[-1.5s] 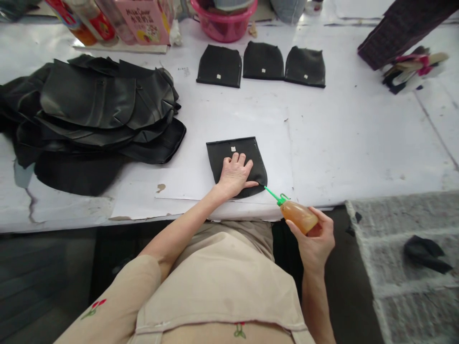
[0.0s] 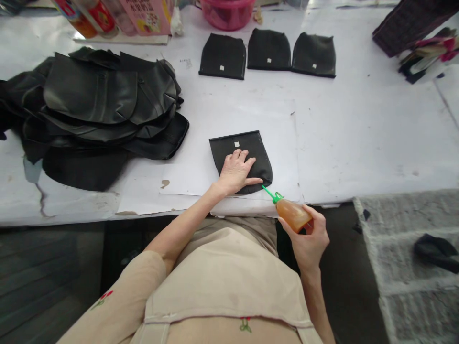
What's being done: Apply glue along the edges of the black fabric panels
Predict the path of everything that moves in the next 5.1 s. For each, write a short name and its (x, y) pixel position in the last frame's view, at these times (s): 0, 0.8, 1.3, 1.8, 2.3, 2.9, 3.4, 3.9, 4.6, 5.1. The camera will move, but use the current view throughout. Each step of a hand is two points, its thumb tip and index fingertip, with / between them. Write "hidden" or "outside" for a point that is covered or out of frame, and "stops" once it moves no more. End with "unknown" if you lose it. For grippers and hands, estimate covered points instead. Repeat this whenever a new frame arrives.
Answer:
amber glue bottle with green nozzle: (293, 214) (282, 216) (279, 217) (272, 218) (269, 217) (271, 215) (309, 219) (286, 216) (283, 216) (277, 214)
left hand: (259, 180)/(254, 160) (248, 181)/(251, 165) (239, 187)/(244, 180) (242, 185)/(246, 179) (240, 183)/(246, 178) (239, 182)/(246, 178) (255, 181)/(253, 172) stops
right hand: (281, 217)/(303, 206) (272, 221)/(292, 208) (269, 222)/(289, 208) (262, 224)/(281, 209) (258, 222)/(277, 208) (261, 222)/(278, 206) (325, 225)/(311, 208) (273, 220)/(298, 211) (270, 219)/(293, 212) (265, 218)/(288, 209)

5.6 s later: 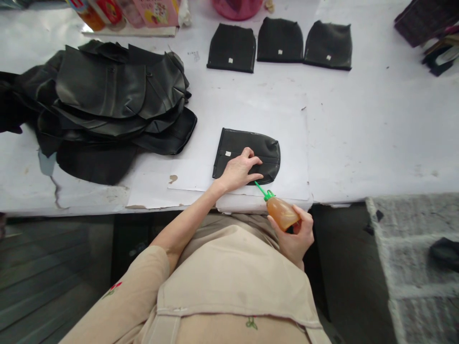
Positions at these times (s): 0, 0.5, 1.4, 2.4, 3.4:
amber glue bottle with green nozzle: (282, 213) (276, 211) (256, 204) (326, 189) (373, 187)
black fabric panel with white tag: (247, 157) (249, 158) (250, 157) (249, 161) (317, 104)
left hand: (261, 176)/(261, 165) (220, 164)/(222, 154) (220, 164)/(222, 157) (218, 154)/(216, 157) (325, 92)/(331, 74)
right hand: (269, 217)/(293, 207) (264, 216)/(287, 205) (246, 211)/(264, 195) (354, 190)/(332, 176) (397, 194)/(374, 179)

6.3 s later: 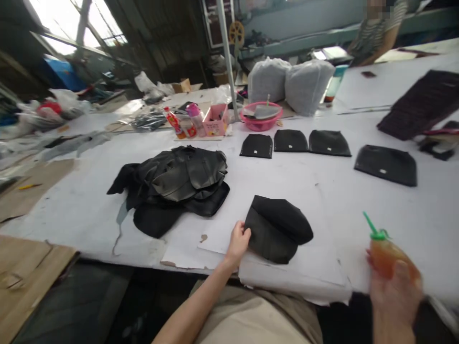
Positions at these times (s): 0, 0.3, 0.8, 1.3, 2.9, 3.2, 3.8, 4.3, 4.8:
amber glue bottle with green nozzle: hidden (394, 259) (396, 261) (399, 263) (397, 267) (398, 267) (391, 259) (334, 248) (320, 232)
black fabric panel with white tag: (277, 229) (274, 237) (278, 228) (276, 220) (263, 213) (263, 213) (267, 211) (260, 235) (263, 237)
left hand: (249, 225)/(248, 224) (256, 242)/(257, 243) (279, 238)/(289, 217) (283, 206)/(283, 203) (261, 158)/(261, 158) (261, 157)/(262, 156) (281, 199)/(281, 188) (276, 226)/(277, 210) (277, 229)/(281, 216)

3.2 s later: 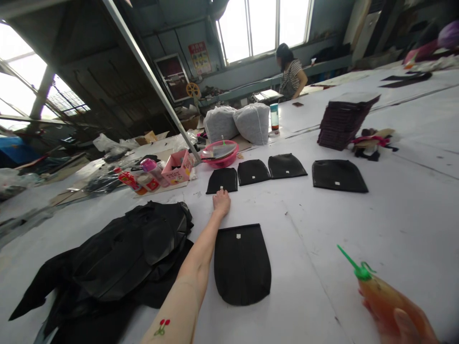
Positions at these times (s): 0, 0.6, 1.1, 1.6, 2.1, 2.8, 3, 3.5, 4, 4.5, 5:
amber glue bottle with green nozzle: (390, 304) (378, 301) (317, 309) (296, 289) (287, 281) (279, 286) (278, 285) (283, 294) (291, 313) (299, 333) outside
black fabric panel with white tag: (242, 263) (246, 259) (244, 299) (247, 302) (248, 301) (247, 300) (247, 300) (248, 299) (248, 298) (247, 299) (245, 302)
left hand: (226, 196)/(227, 195) (253, 244)/(251, 229) (254, 287)/(251, 262) (256, 291)/(256, 269) (256, 291)/(256, 269) (255, 291)/(257, 271) (255, 291)/(256, 270) (255, 291)/(256, 270) (255, 291)/(256, 270) (255, 291)/(255, 270) (253, 302)/(256, 284)
right hand: (392, 308)/(390, 295) (381, 304)/(386, 293) (310, 316)/(325, 294) (284, 298)/(300, 273) (276, 289)/(290, 264) (270, 295)/(278, 268) (270, 294)/(277, 267) (272, 303)/(281, 274) (281, 320)/(288, 289) (289, 341)/(296, 307) outside/(306, 324)

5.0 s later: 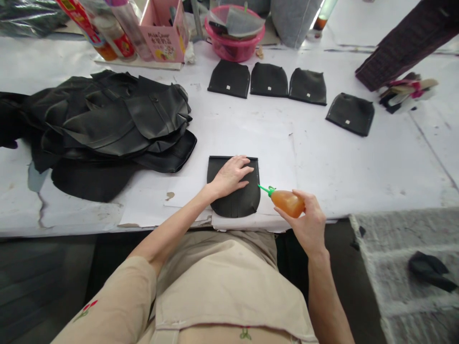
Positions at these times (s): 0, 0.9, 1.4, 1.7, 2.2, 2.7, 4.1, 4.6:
amber glue bottle with green nozzle: (287, 203) (289, 216) (289, 226) (289, 232) (290, 234) (291, 229) (291, 226) (287, 227)
black fabric panel with white tag: (234, 186) (233, 185) (233, 186) (234, 186) (233, 186) (233, 186) hidden (236, 176)
left hand: (247, 183)/(253, 173) (250, 209)/(253, 199) stops
right hand: (277, 206)/(292, 192) (279, 218)/(294, 204) (280, 228)/(297, 214) (279, 236)/(295, 220) (282, 240)/(297, 223) (283, 237)/(296, 220) (280, 231)/(300, 218) (277, 231)/(295, 218)

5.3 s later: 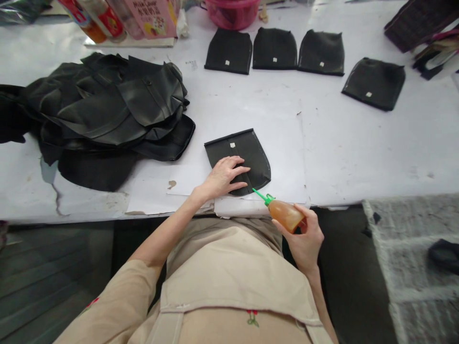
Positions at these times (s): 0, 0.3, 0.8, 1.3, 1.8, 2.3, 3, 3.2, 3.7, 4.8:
amber glue bottle with green nozzle: (285, 215) (282, 216) (277, 218) (274, 217) (270, 214) (288, 216) (291, 216) (290, 215) (290, 217) (276, 217)
left hand: (246, 183)/(250, 171) (243, 183)/(247, 171) (246, 180)/(250, 169) (240, 183)/(246, 169) (242, 182)/(247, 169) (246, 181)/(248, 167) (261, 175)/(254, 165) (261, 176)/(254, 166) (261, 177)/(254, 167) (257, 177)/(253, 165)
right hand: (275, 220)/(294, 205) (272, 222)/(292, 207) (267, 223)/(285, 207) (265, 223)/(282, 207) (260, 219)/(278, 203) (282, 218)/(295, 205) (280, 220)/(303, 210) (278, 217)/(302, 208) (278, 218)/(301, 210) (264, 220)/(286, 209)

